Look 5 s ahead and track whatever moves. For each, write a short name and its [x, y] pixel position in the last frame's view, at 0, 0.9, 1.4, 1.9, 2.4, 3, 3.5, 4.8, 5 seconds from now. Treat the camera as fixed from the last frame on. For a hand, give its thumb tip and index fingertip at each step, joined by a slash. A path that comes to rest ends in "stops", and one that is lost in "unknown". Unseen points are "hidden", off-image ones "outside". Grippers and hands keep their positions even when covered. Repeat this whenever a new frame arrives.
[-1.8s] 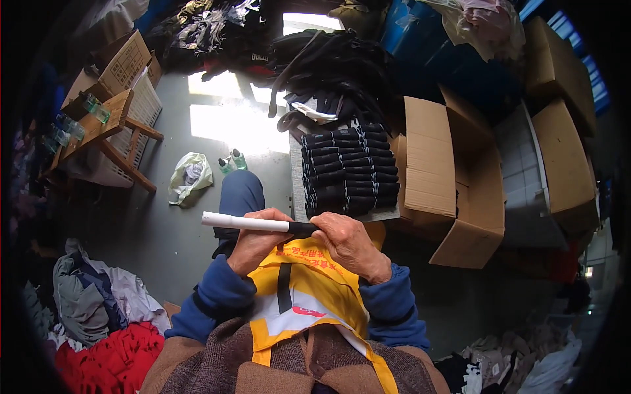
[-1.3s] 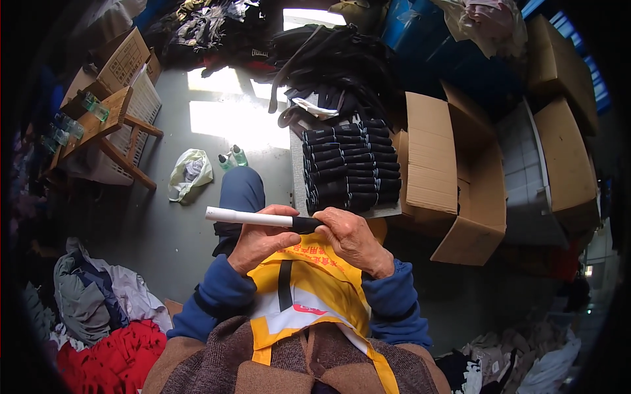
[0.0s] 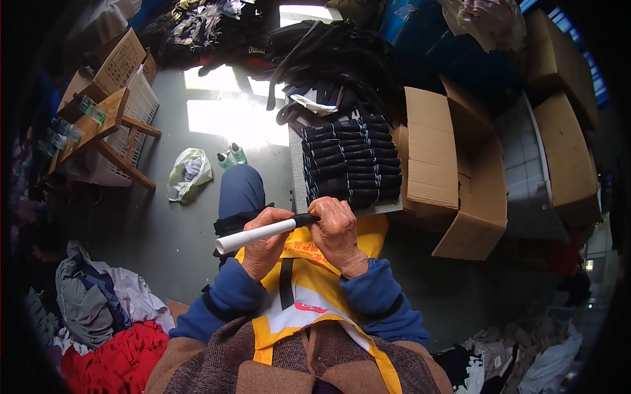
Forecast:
white plastic tube: [281, 227] [275, 202] [278, 225] [278, 222] [275, 205] [280, 212] [285, 209] [266, 198] [268, 200]
black fabric strip: [305, 220] [306, 205] [317, 223] [312, 219] [305, 213] [313, 214] [315, 213] [299, 211] [302, 212]
left hand: [293, 225]/[290, 217] [295, 208]/[286, 197] [307, 237]/[292, 219] [301, 225]/[290, 208] [289, 213]/[287, 203] [302, 222]/[294, 203] [301, 222]/[299, 206] [289, 214]/[285, 199] [289, 214]/[286, 197]
right hand: [315, 219]/[317, 215] [317, 216]/[315, 193] [331, 231]/[334, 204] [331, 212]/[327, 201] [320, 215]/[325, 200] [330, 211]/[328, 196] [328, 211]/[336, 196] [311, 220]/[318, 204] [313, 219]/[318, 204]

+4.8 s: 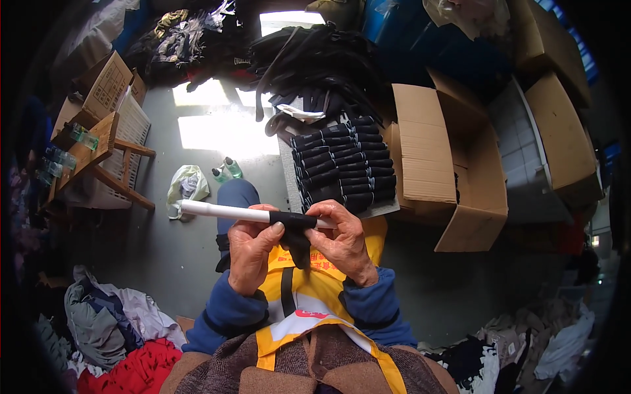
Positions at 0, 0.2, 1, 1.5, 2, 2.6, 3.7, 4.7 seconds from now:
white plastic tube: [258, 215] [261, 216] [268, 215] [287, 231] [301, 226] [308, 224] [307, 230] [300, 240]
black fabric strip: [293, 224] [296, 225] [299, 226] [306, 233] [305, 229] [307, 235] [308, 238] [310, 240]
left hand: [282, 228]/[278, 213] [283, 228]/[278, 211] [282, 231]/[278, 216] [288, 235]/[295, 219] [296, 229]/[295, 213] [295, 231]/[292, 218] [289, 234]/[284, 218] [279, 238]/[295, 223]
right hand: [306, 232]/[310, 215] [308, 230]/[311, 216] [312, 230]/[317, 214] [315, 234]/[321, 218] [313, 229]/[313, 204] [325, 225]/[321, 215] [330, 230]/[320, 205] [335, 234]/[328, 223]

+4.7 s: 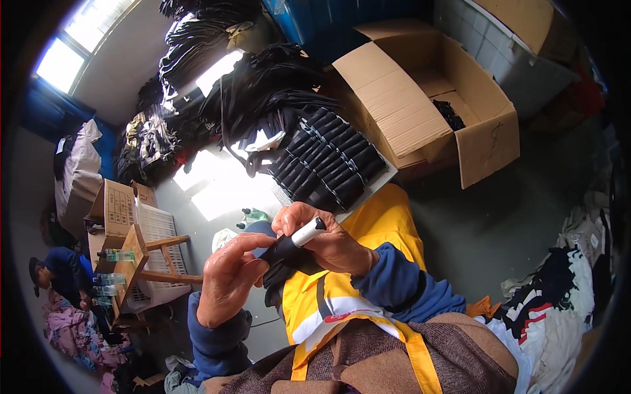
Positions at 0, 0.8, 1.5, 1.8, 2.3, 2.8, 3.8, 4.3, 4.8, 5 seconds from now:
white plastic tube: [274, 256] [267, 243] [261, 256] [255, 251] [260, 242] [258, 239] [258, 236] [258, 234] [262, 227] [264, 230]
black fabric strip: [283, 252] [284, 229] [286, 243] [276, 237] [273, 232] [271, 231] [275, 229] [283, 227] [294, 221] [292, 225]
left hand: [261, 262]/[268, 245] [268, 245]/[270, 234] [270, 254]/[273, 246] [261, 250]/[263, 240] [257, 245]/[264, 229] [254, 242]/[262, 226] [257, 240]/[262, 225] [265, 243]/[261, 225] [297, 242]/[288, 225] [286, 235]/[280, 220]
right hand: [295, 239]/[289, 232] [296, 231]/[298, 223] [300, 248]/[297, 237] [293, 245]/[288, 210] [288, 233]/[279, 219] [288, 226]/[278, 213] [291, 220]/[283, 215] [287, 225]/[285, 216] [306, 212]/[303, 202] [305, 222]/[303, 207]

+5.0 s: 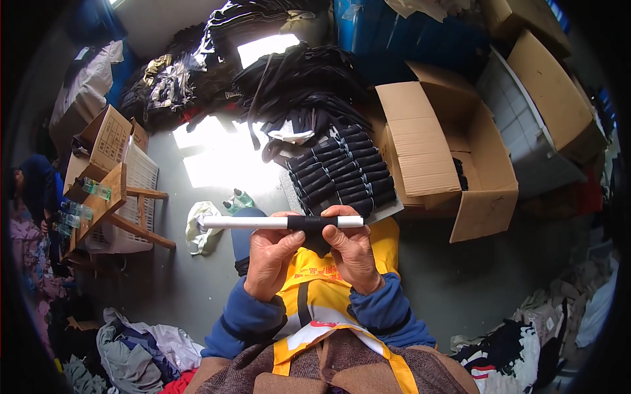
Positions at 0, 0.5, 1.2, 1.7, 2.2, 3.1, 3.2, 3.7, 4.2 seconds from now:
white plastic tube: [281, 223] [277, 232] [285, 231] [287, 233] [284, 235] stops
right hand: [327, 229]/[328, 214] [321, 229]/[320, 217] [312, 237]/[315, 217] [315, 236]/[319, 213] [314, 238]/[316, 220] [317, 230]/[319, 214] [320, 227]/[321, 213] [318, 229]/[320, 214] [317, 231]/[319, 213]

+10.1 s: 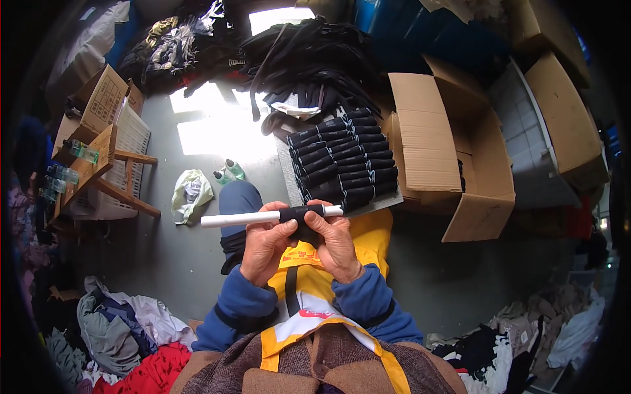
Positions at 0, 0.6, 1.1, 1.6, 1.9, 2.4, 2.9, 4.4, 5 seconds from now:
white plastic tube: [272, 216] [273, 216] [272, 218] [267, 221] [315, 212] [325, 224] [370, 229] [329, 161] [299, 127]
black fabric strip: [301, 215] [300, 215] [299, 216] [293, 208] [338, 202] [330, 212] [399, 213] [329, 188] hidden
left hand: [292, 222]/[288, 206] [291, 221]/[287, 205] [290, 221]/[287, 205] [289, 222]/[282, 207] [271, 213]/[272, 206] [319, 231]/[325, 235] [329, 261]/[320, 259] [312, 177]/[308, 169] [295, 141]/[292, 136]
right hand: [309, 216]/[311, 201] [309, 216]/[311, 200] [309, 214]/[311, 201] [307, 211]/[293, 209] [351, 200]/[338, 193] [345, 204]/[325, 197] [425, 206]/[406, 203] [312, 208]/[316, 190] [308, 196]/[317, 177]

